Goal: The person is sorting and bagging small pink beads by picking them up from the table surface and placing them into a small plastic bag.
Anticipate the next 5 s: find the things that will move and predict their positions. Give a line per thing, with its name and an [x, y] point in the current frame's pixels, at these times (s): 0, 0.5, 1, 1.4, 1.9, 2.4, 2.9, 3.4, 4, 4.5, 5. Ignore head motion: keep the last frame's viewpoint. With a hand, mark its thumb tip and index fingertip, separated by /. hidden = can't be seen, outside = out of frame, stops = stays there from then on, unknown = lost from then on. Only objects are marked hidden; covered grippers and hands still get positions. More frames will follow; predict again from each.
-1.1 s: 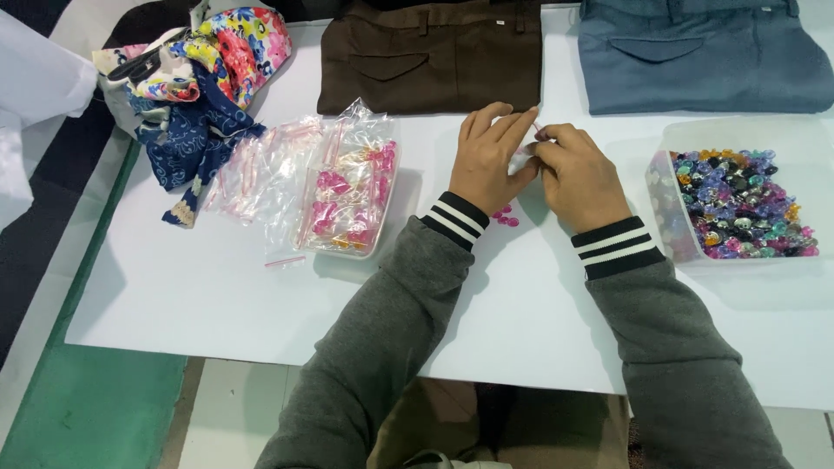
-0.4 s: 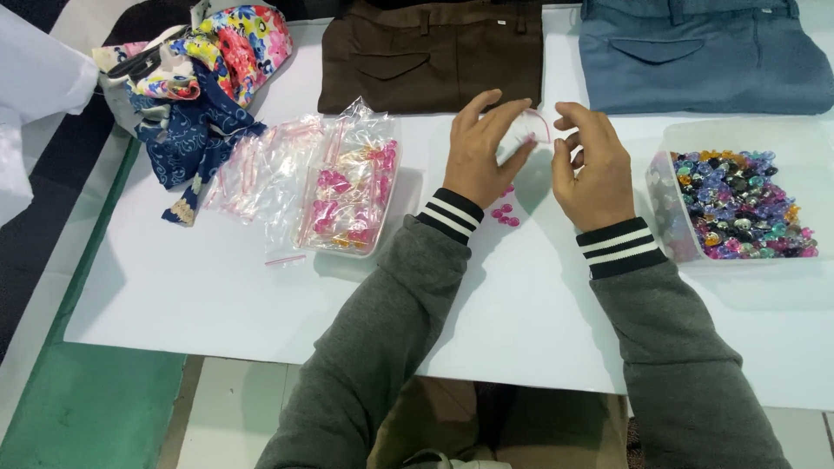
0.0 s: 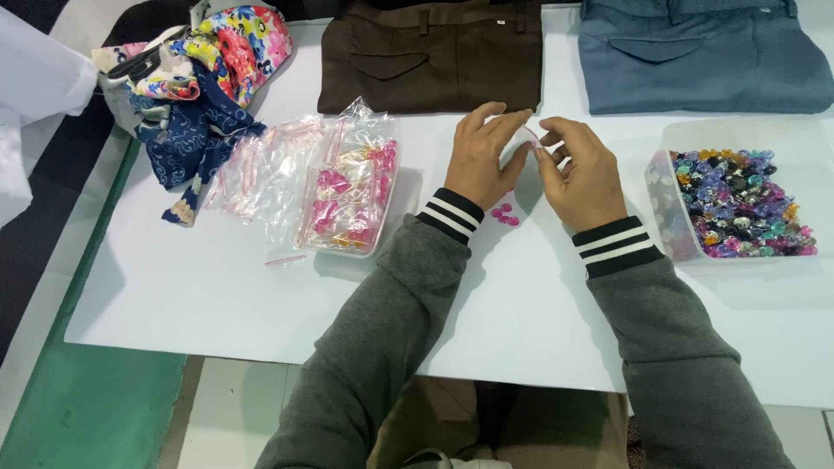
small clear zip bag: [524, 143] [527, 148] [536, 146] [521, 132] [498, 113] [512, 123] [538, 147] [494, 118] [499, 123] [533, 148] [500, 121]
small pink bead: hidden [521, 152] [527, 151] [518, 137] [494, 123] [505, 130] [535, 152] [486, 127] hidden hidden hidden
pinch of pink beads: [502, 211] [502, 211] [502, 211] [502, 211] [502, 211] [502, 211] [502, 211] [502, 211] hidden hidden [496, 129]
left hand: [525, 146]/[531, 115] [540, 163]/[539, 103] [544, 161]/[547, 104] [532, 141]/[525, 98] [512, 124]/[490, 85] [520, 134]/[511, 92] [550, 160]/[546, 115] [504, 124]/[491, 87] [507, 129]/[498, 94] [545, 159]/[546, 115] [512, 130]/[498, 91]
right hand: [541, 150]/[540, 128] [550, 140]/[546, 135] [558, 137]/[556, 133] [560, 132]/[556, 131] [512, 196]/[494, 190] [548, 137]/[542, 130] [559, 134]/[550, 124] [504, 192]/[504, 177] [508, 198]/[504, 204] [551, 127]/[549, 131] [501, 198]/[511, 189]

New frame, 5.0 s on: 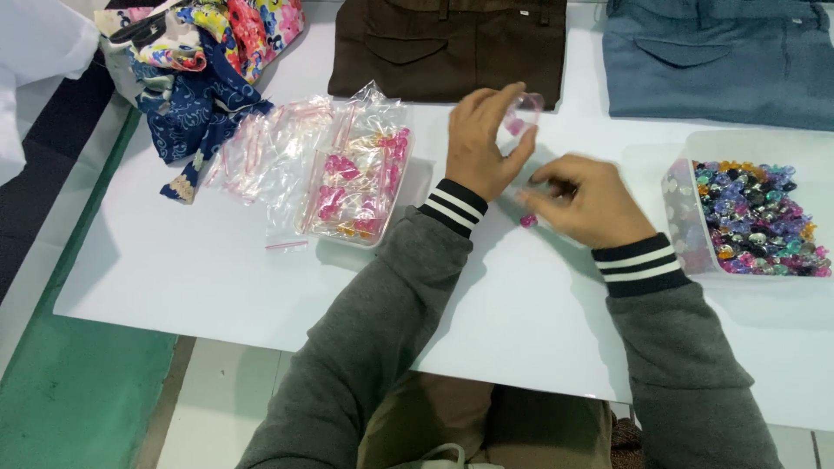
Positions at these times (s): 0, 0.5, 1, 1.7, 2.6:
small clear zip bag: [521, 117] [526, 131] [555, 156] [553, 182] [550, 174]
pinch of pink beads: [516, 125] [522, 136] [553, 158] [558, 187] [543, 191]
pinch of pink beads: [528, 220] [538, 194] [547, 191] [559, 187] [544, 190]
left hand: [532, 127]/[522, 86] [541, 140]/[533, 100] [573, 165]/[571, 124] [560, 167]/[567, 158] [537, 159]/[544, 154]
right hand: [517, 197]/[527, 188] [539, 194]/[536, 190] [575, 138]/[575, 129] [575, 159]/[567, 176] [565, 176]/[564, 137]

